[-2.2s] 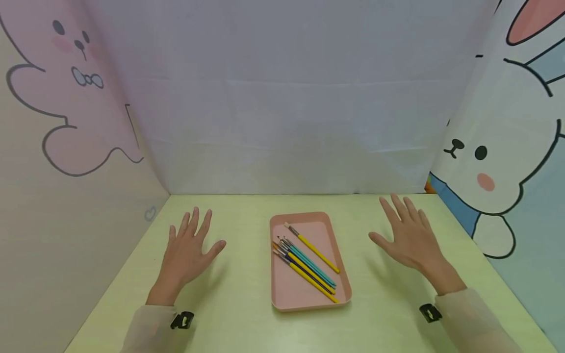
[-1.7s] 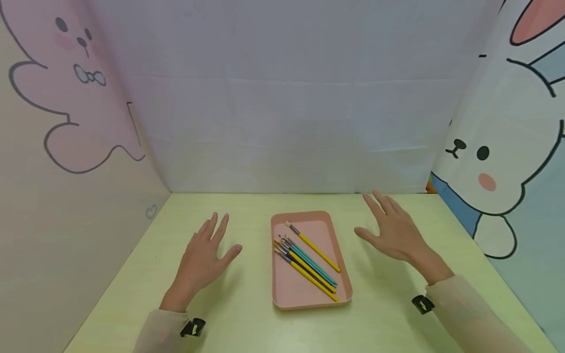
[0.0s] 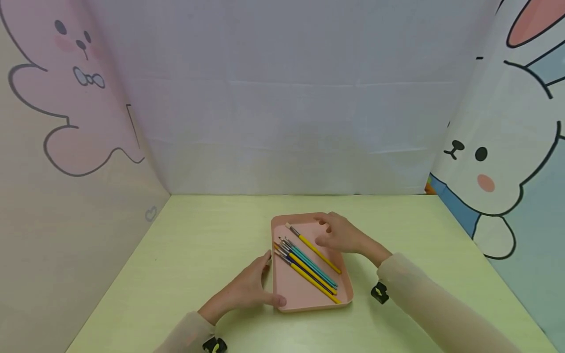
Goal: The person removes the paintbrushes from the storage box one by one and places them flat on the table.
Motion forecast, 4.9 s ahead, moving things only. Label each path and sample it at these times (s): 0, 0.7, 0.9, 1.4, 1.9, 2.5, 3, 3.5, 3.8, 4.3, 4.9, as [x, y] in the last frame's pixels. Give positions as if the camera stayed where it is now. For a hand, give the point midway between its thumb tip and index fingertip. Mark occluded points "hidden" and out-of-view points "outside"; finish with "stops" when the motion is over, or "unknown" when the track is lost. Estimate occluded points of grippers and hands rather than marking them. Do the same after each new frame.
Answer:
yellow paintbrush with white bristles: [314, 249] [314, 249] [314, 249] [314, 249] [315, 247] [315, 248] [315, 248] [315, 248] [314, 248] [314, 241] [333, 233]
right hand: [312, 228] [309, 236] [308, 239] [307, 242] [308, 240] [308, 241] [308, 242] [307, 243] [307, 243] [304, 231] [324, 226]

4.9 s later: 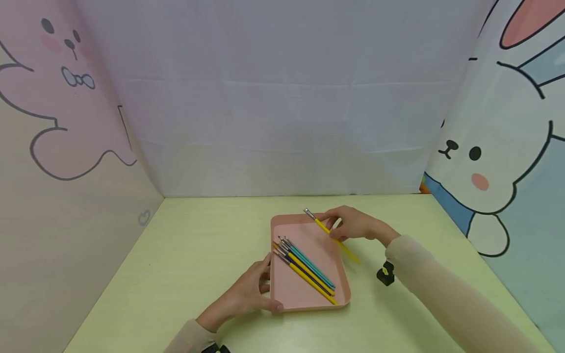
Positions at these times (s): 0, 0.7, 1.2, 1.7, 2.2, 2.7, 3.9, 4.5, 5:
yellow paintbrush with white bristles: [331, 234] [352, 236] [360, 242] [357, 249] stops
right hand: [322, 227] [345, 229] [356, 235] [354, 241] [355, 244] [354, 246] [354, 245] [355, 241] [348, 232]

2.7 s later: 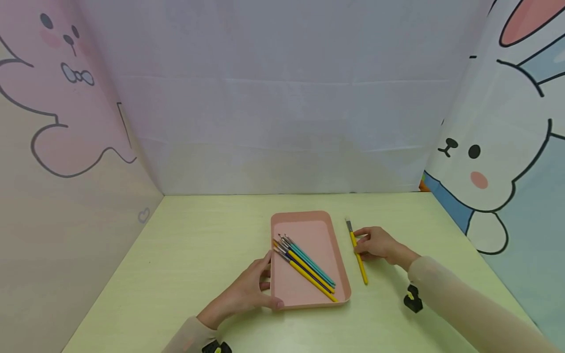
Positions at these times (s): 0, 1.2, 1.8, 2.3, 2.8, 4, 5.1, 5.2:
right hand: [353, 244] [354, 243] [355, 239] [347, 229] [325, 232] [302, 247] stops

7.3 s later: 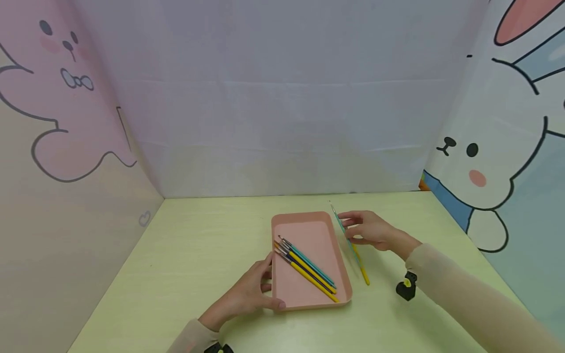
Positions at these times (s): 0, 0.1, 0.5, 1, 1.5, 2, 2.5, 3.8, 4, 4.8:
thin teal paintbrush: [347, 236] [351, 236] [362, 242] [364, 249] [364, 251] [362, 251] [359, 251] stops
right hand: [339, 225] [344, 225] [358, 233] [359, 241] [359, 243] [358, 243] [357, 243] [326, 231] [318, 232] [300, 242]

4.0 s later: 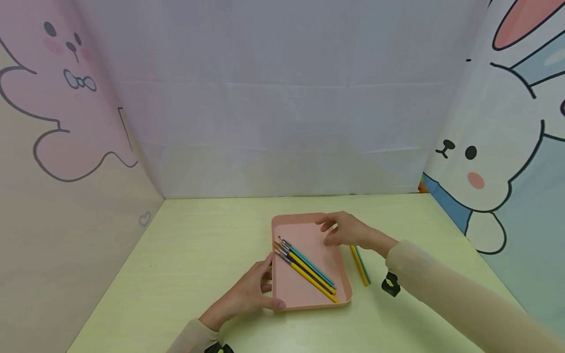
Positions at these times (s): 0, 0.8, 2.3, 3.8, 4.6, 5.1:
long teal paintbrush with dark tip: [306, 260] [306, 260] [307, 259] [309, 248] [322, 235] [337, 232]
right hand: [318, 233] [300, 243] [299, 254] [302, 241] [317, 227] [333, 222]

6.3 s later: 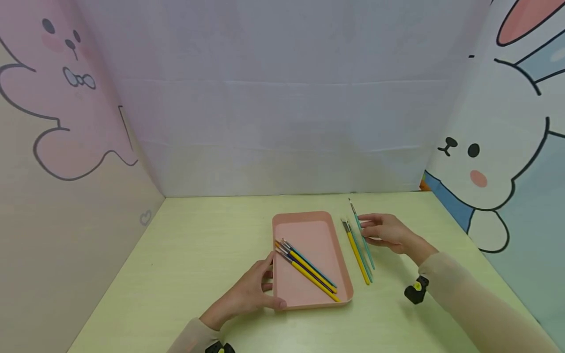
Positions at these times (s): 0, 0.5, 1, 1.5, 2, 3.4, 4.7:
long teal paintbrush with dark tip: [362, 233] [363, 237] [364, 242] [363, 245] [363, 247] stops
right hand: [359, 224] [360, 229] [361, 234] [360, 236] [359, 239] [358, 241] [337, 227]

